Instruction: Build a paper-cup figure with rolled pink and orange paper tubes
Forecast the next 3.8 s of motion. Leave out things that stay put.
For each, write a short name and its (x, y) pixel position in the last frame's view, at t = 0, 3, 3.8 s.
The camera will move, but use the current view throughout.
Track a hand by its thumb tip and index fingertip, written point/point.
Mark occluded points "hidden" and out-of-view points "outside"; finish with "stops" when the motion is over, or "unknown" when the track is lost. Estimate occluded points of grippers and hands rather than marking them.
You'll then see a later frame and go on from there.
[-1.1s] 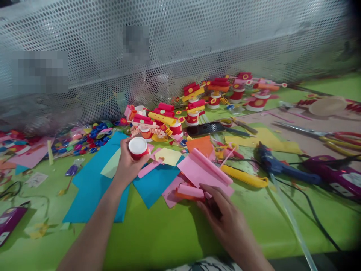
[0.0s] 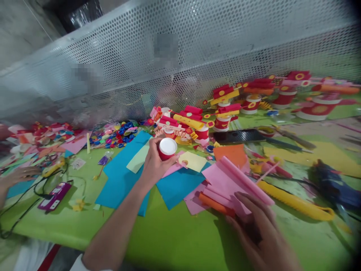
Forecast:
red and white paper cup: (168, 149) (159, 149) (160, 149)
orange paper square: (231, 155) hidden (206, 143)
left hand: (178, 156)/(163, 141) (171, 155)/(153, 136) (174, 156)/(155, 136)

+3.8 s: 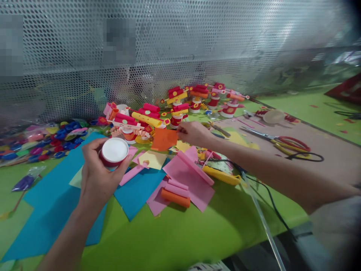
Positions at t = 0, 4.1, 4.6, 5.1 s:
red and white paper cup: (115, 153) hidden hidden (167, 224)
orange paper square: (165, 139) (159, 148) stops
right hand: (176, 134)/(176, 134) (257, 170)/(252, 164) (294, 158)/(287, 153) unknown

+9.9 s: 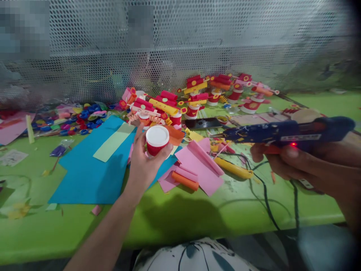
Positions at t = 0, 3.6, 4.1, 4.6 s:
red and white paper cup: (157, 141) (182, 157) (181, 160) (177, 156)
blue hot glue gun: (285, 134) hidden (244, 139) (258, 124)
left hand: (170, 145)/(154, 126) (197, 169)/(183, 148) (194, 168)/(186, 150) (177, 162)/(180, 146)

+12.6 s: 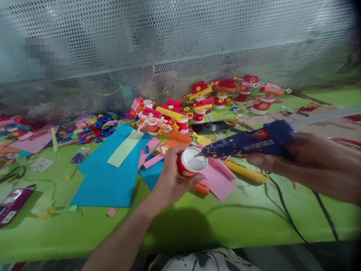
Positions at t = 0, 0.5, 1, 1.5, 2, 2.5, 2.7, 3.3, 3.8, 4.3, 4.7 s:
blue hot glue gun: hidden (260, 140) (298, 141) (348, 141) (347, 137) (282, 161) (280, 161) (280, 161) (280, 161) hidden hidden
small pink accordion-folded paper piece: hidden hidden (234, 150) (234, 150) (234, 150) (234, 150) (234, 150) (236, 146) (245, 130) (230, 136) (212, 142)

